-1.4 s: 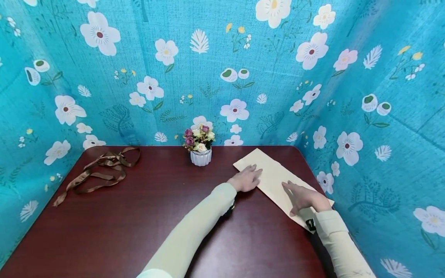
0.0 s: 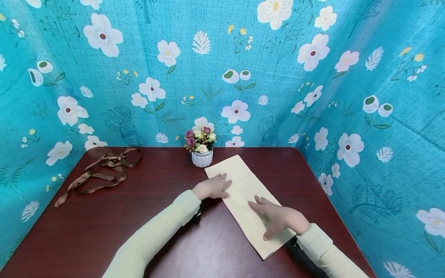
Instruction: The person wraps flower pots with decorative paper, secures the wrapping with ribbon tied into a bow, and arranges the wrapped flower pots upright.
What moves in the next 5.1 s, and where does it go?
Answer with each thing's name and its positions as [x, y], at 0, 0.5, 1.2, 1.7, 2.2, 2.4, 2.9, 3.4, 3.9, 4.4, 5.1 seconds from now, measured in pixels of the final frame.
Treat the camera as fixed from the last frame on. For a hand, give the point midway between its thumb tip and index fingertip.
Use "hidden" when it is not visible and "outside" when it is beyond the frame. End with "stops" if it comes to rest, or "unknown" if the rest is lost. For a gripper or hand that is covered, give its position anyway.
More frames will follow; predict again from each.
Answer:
cream and green wrapping paper: [247, 202] [229, 210] [213, 212] [212, 212] [212, 212] [212, 213] [212, 213] [212, 213] [214, 214] [211, 220] [205, 218]
left hand: [234, 189] [219, 192] [207, 192] [207, 192] [206, 191] [206, 191] [206, 190] [207, 191] [209, 188] [211, 178] [181, 182]
right hand: [260, 221] [238, 234] [217, 241] [215, 241] [224, 202] [233, 191] [234, 191] [234, 194] [227, 187] [211, 179] [207, 205]

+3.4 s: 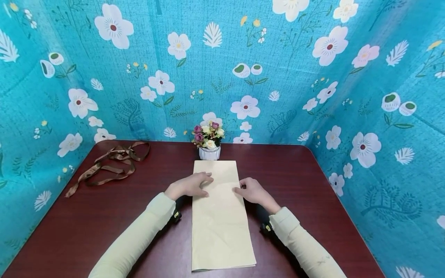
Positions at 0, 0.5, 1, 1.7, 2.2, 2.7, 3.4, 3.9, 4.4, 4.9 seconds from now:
cream and green wrapping paper: [220, 210] [222, 211] [219, 217] [213, 215] [205, 214] [208, 213] [210, 214] [211, 212] stops
left hand: [214, 188] [216, 184] [219, 175] [189, 179] [172, 176] [168, 181] [191, 199] [193, 205] unknown
right hand: [242, 192] [236, 185] [219, 176] [215, 202] [228, 213] unknown

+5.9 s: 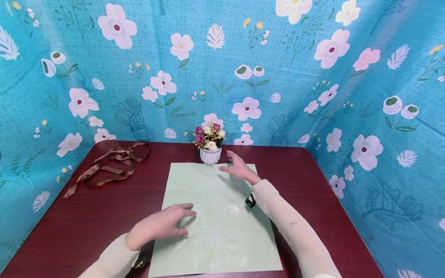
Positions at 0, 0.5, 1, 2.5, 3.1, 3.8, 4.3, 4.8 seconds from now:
cream and green wrapping paper: [215, 213] [214, 213] [214, 211] [221, 201] stops
white pot with flowers: [209, 144] [209, 144] [210, 142] [205, 150] [197, 162] [195, 177] [194, 182] [195, 185]
left hand: [195, 224] [194, 232] [194, 232] [205, 228] stops
right hand: [227, 159] [215, 152] [215, 151] [216, 159] [212, 169] [210, 182] [209, 186] [211, 188]

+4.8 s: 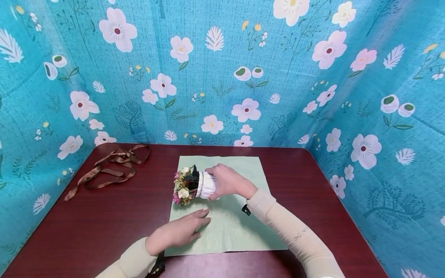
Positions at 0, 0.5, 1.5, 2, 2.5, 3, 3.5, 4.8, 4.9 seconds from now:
right hand: [211, 189] [211, 190] [212, 191] [211, 190] [211, 188] [210, 188] [217, 171] [267, 187] [267, 188]

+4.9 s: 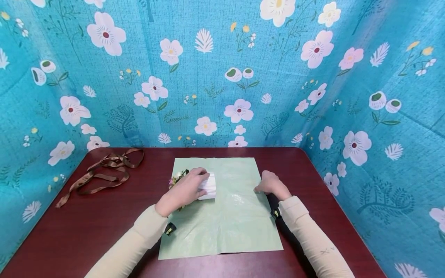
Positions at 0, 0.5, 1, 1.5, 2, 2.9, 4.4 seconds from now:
cream and green wrapping paper: [217, 202] [218, 202] [218, 202] [220, 202] [220, 202] [218, 202] [203, 206]
right hand: [262, 187] [263, 189] [262, 181] [260, 178] [254, 178] [240, 169] [209, 167]

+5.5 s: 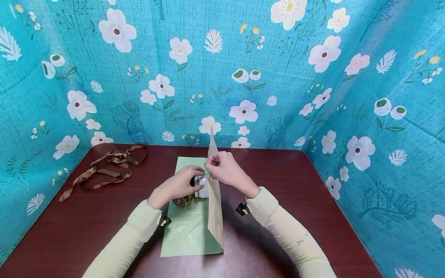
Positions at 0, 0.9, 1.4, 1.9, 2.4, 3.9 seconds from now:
white pot with flowers: [195, 188] [194, 188] [188, 191] [178, 199] [178, 199] hidden
left hand: [209, 181] [204, 175] [200, 168] [201, 172] [196, 175] [194, 181]
right hand: [211, 167] [208, 168] [204, 171] [199, 173] [208, 172] [206, 181]

